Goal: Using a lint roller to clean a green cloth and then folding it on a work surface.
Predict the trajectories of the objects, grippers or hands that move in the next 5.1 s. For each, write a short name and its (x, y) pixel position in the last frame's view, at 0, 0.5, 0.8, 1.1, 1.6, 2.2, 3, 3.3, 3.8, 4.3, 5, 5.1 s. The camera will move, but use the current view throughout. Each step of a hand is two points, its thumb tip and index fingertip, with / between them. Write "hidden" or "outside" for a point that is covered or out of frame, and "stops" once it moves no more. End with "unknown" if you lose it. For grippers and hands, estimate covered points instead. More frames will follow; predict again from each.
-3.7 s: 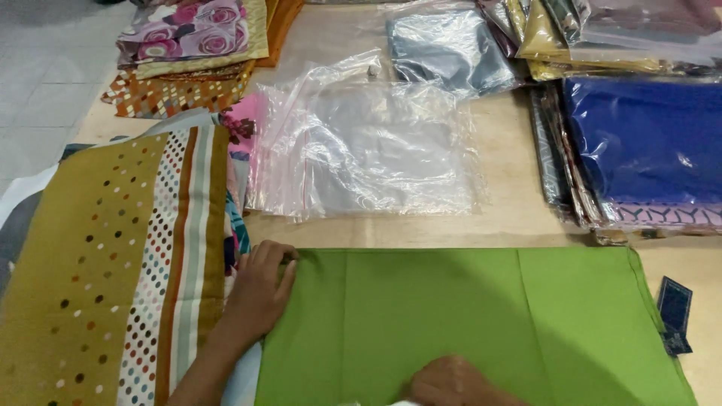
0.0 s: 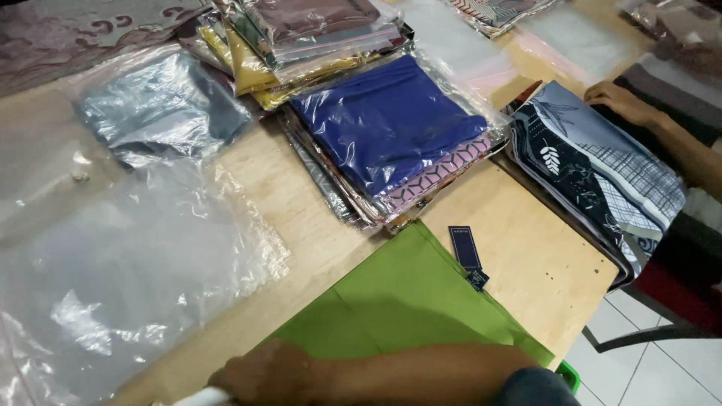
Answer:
lint roller with white handle: (197, 399) outside (276, 403) (438, 289) (436, 292) (443, 289) (473, 355) (543, 295) (541, 332) (552, 344) (555, 346) (507, 402)
right hand: (222, 389)/(217, 383) outside outside/(341, 378) (477, 326)/(481, 308) (467, 322)/(478, 324) (477, 314)/(488, 326) (506, 402)/(512, 391) (572, 336)/(594, 361) (573, 365)/outside (617, 382)/(617, 385) (632, 389)/(619, 403) outside

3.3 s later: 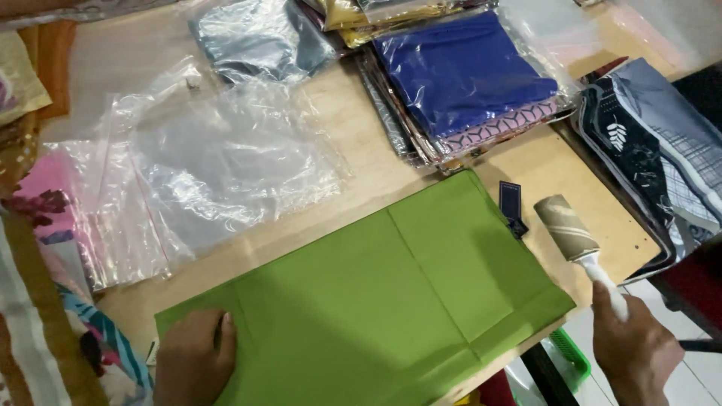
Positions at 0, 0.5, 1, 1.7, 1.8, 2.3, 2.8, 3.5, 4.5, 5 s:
lint roller with white handle: (581, 250) (571, 281) (578, 301) (581, 298) (525, 331) (532, 322) (561, 292) (448, 307) (482, 230) (460, 239)
left hand: (230, 319)/(227, 326) (228, 318)/(225, 328) (226, 318)/(225, 321) (226, 321)/(225, 327) (225, 320)/(224, 328) (225, 317)/(222, 326) (222, 318)/(220, 329) (222, 317)/(218, 327) (213, 316)/(208, 318) (211, 315)/(208, 320)
right hand: (601, 286)/(617, 314) (596, 309)/(601, 352) (634, 340)/(633, 345) (647, 340)/(631, 354) (596, 359)/(576, 380) (601, 347)/(575, 386) (623, 334)/(591, 351) (481, 342)/(498, 333) (504, 265)/(509, 262) (486, 270)/(497, 263)

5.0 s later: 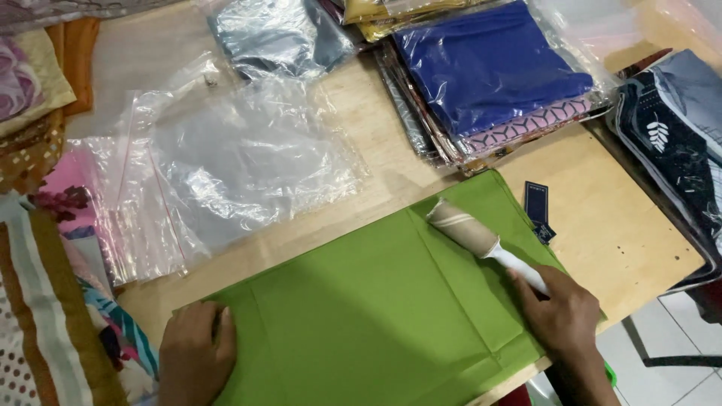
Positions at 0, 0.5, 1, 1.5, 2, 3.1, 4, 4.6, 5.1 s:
green cloth with tag: (384, 302) (384, 302) (384, 302) (384, 302) (384, 302) (384, 302) (384, 302) (384, 302) (384, 332)
lint roller with white handle: (485, 242) (500, 233) (526, 226) (520, 231) (503, 240) (541, 224) (518, 199) (320, 175) (324, 169)
left hand: (229, 315)/(226, 319) (228, 315)/(225, 319) (226, 316)/(226, 322) (229, 316)/(228, 317) (229, 316)/(228, 320) (230, 316)/(227, 317) (222, 315)/(220, 322) (194, 312)/(187, 303) (189, 338)/(184, 316)
right hand: (513, 277)/(524, 269) (521, 269)/(535, 271) (547, 262)/(550, 293) (543, 269)/(544, 284) (530, 273)/(534, 281) (558, 259)/(556, 292) (540, 242)/(554, 240) (357, 197)/(354, 164) (444, 224)/(432, 194)

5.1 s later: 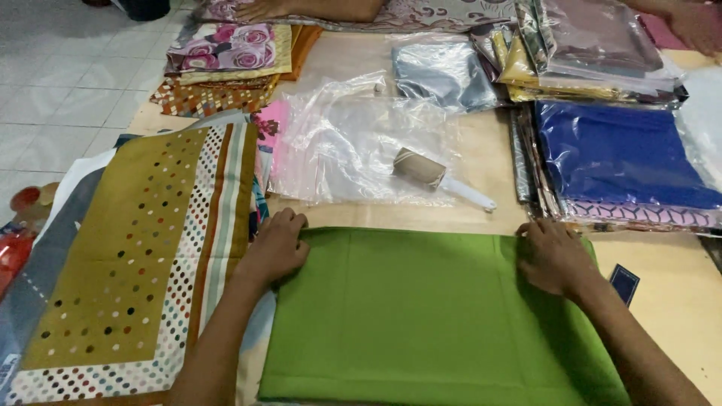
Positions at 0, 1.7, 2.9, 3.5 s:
green cloth with tag: (438, 316) (465, 221) (443, 291) (443, 291)
left hand: (302, 244)/(303, 229) (214, 263)/(222, 247) (258, 290)/(259, 264) (330, 267)/(325, 227)

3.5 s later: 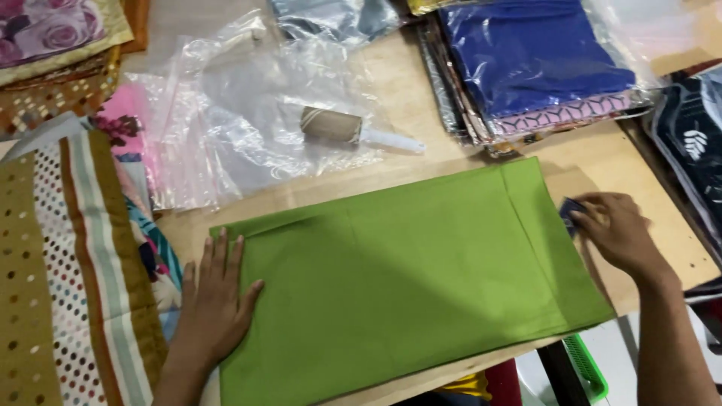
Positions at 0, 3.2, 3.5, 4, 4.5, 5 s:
lint roller with white handle: (358, 132) (295, 248) (287, 247) (271, 209) (272, 224) (271, 202)
right hand: (577, 213)/(577, 201) (310, 188)/(336, 209) (309, 199)/(333, 215) (304, 183)/(323, 203) (303, 193)/(319, 216) (302, 186)/(322, 214)

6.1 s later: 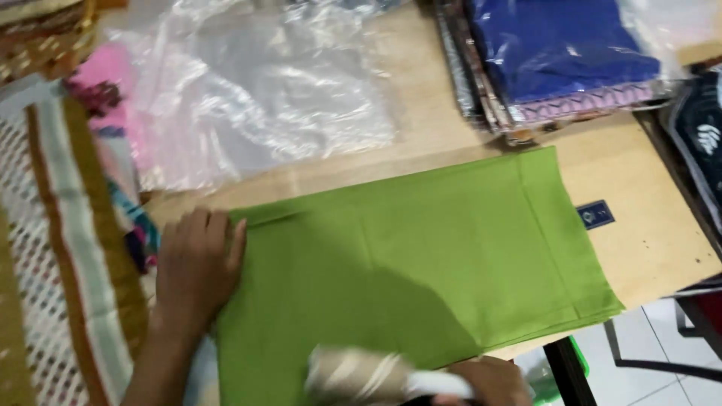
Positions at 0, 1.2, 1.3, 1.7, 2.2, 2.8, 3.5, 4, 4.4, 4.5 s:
lint roller with white handle: (400, 381) (515, 221) (522, 212) (468, 224) (550, 211) (439, 81) (417, 88) stops
left hand: (242, 225)/(225, 231) (305, 264)/(298, 269) (305, 263)/(298, 268) (302, 260)/(298, 266) (302, 260)/(297, 264) (296, 250)/(293, 266) (289, 251)/(291, 244) (240, 233)/(228, 205) (227, 239)/(223, 221) (221, 236)/(224, 218)
right hand: (433, 401)/(439, 377) (546, 260)/(553, 260) (553, 246)/(555, 247) (501, 270)/(503, 264) (570, 250)/(572, 261) (473, 114)/(483, 103) (503, 266)/(503, 236) (511, 192)/(480, 159) (494, 193)/(492, 172) (504, 189)/(499, 168)

